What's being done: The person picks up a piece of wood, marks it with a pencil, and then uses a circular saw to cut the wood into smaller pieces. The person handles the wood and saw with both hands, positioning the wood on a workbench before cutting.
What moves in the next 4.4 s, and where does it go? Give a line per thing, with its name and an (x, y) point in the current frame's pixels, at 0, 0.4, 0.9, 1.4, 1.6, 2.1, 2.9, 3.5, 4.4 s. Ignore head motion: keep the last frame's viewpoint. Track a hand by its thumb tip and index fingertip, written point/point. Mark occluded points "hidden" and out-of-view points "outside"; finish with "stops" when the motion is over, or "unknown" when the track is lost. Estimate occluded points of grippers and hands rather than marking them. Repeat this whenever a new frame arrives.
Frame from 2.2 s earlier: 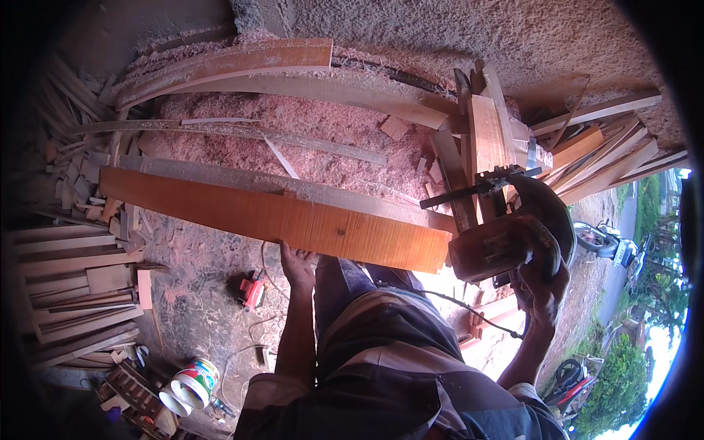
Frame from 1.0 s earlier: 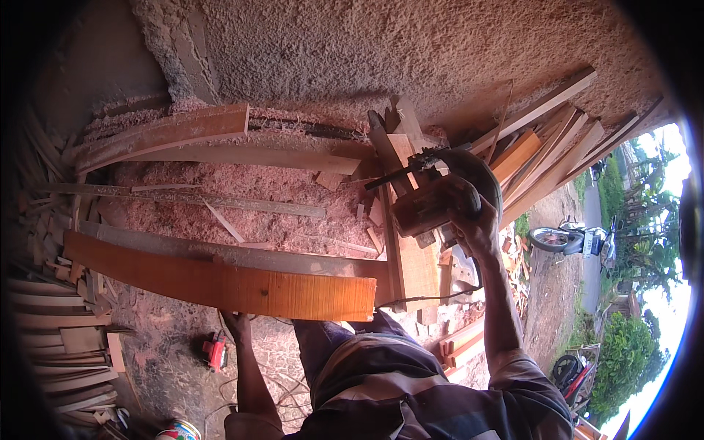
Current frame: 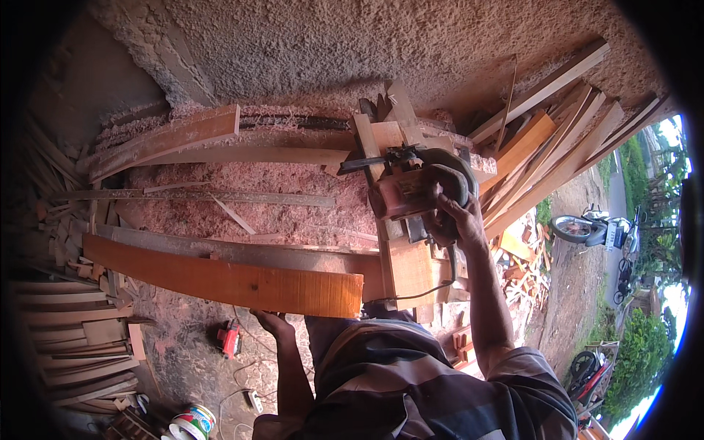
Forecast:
circular saw with guide fence: (424, 192) (424, 196) (430, 198) (430, 198) (430, 198) (430, 198) (427, 187) (452, 201) (533, 289)
short pale wooden board: (407, 247) (407, 247) (407, 247) (407, 247) (407, 247) (407, 247) (407, 247) (407, 247) (433, 211)
left hand: (252, 305)/(254, 299) (242, 300)/(242, 295) (241, 291)/(223, 287) (259, 291)/(243, 288) (314, 303)/(298, 297) (328, 310)/(316, 302) (360, 241)/(354, 233) (381, 223)/(373, 219) (434, 217)/(409, 209)
right hand: (441, 198)/(442, 194) (452, 198)/(458, 179) (367, 294)/(382, 273) (355, 282)/(358, 294) (355, 281)/(357, 292) (351, 284)/(351, 293) (462, 213)/(477, 192) (464, 216)/(470, 202) (543, 321)/(542, 313)

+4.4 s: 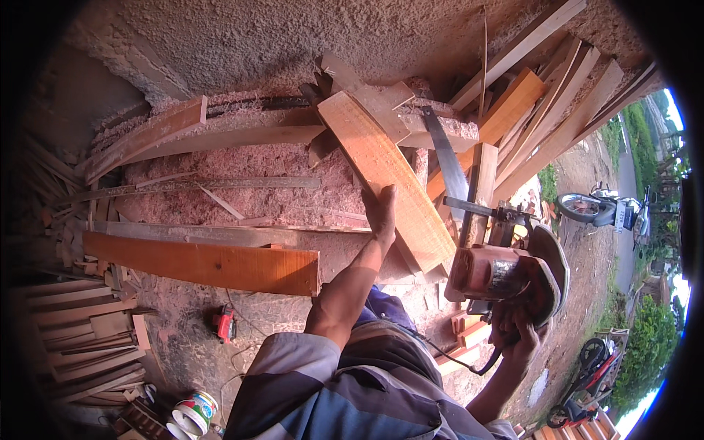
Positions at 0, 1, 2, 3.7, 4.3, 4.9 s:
circular saw with guide fence: (512, 269) (348, 310) (348, 290) (361, 304) (354, 300) (339, 301)
left hand: (393, 189)/(371, 182) (259, 329)/(241, 305) (289, 314)/(267, 287) (291, 307)/(281, 296) (282, 306)/(274, 291) (275, 308)/(265, 289)
right hand: (521, 310)/(522, 300) (364, 347)/(336, 317) (356, 333)/(343, 308) (381, 336)/(374, 327) (372, 337)/(365, 324) (355, 341)/(346, 326)

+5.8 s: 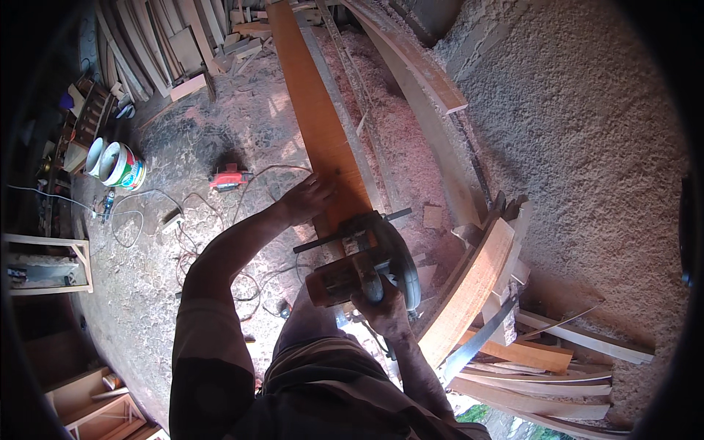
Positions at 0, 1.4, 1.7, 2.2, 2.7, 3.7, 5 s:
circular saw with guide fence: (365, 266) (356, 217) (356, 205) (359, 187) (350, 168) (341, 141) (323, 101)
left hand: (312, 215)/(337, 192) (312, 238)/(312, 246) (307, 219)/(307, 231) (300, 193)/(301, 215) (280, 179)/(295, 193) (320, 247)/(323, 237) (266, 110)/(270, 127)
right hand: (356, 296)/(363, 278) (336, 243)/(344, 223) (338, 227)/(347, 204) (334, 198)/(341, 178) (325, 174)/(330, 166) (313, 142)/(317, 135) (301, 93)/(309, 91)

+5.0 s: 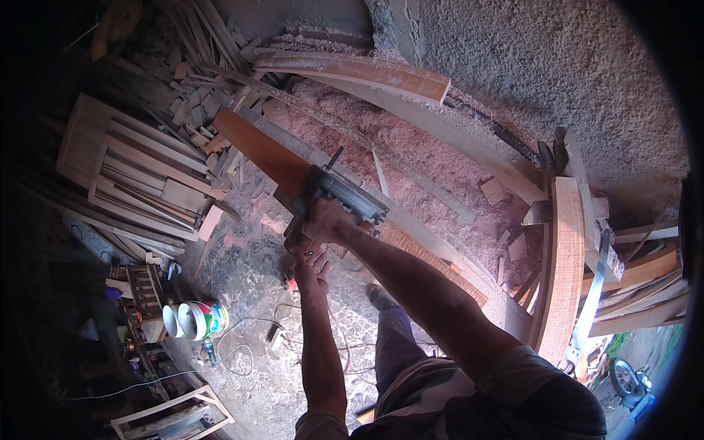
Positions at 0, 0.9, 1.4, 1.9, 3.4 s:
circular saw with guide fence: (332, 207) (300, 189) (286, 181) (271, 175) (249, 158)
left hand: (291, 250)/(306, 250) (269, 228)/(290, 230) (260, 219)/(283, 221) (255, 210)/(278, 215) (235, 185)/(255, 189)
right hand: (308, 227)/(313, 214) (283, 204)/(286, 194) (272, 197)/(278, 184) (261, 189)/(264, 177) (239, 166)/(244, 159)

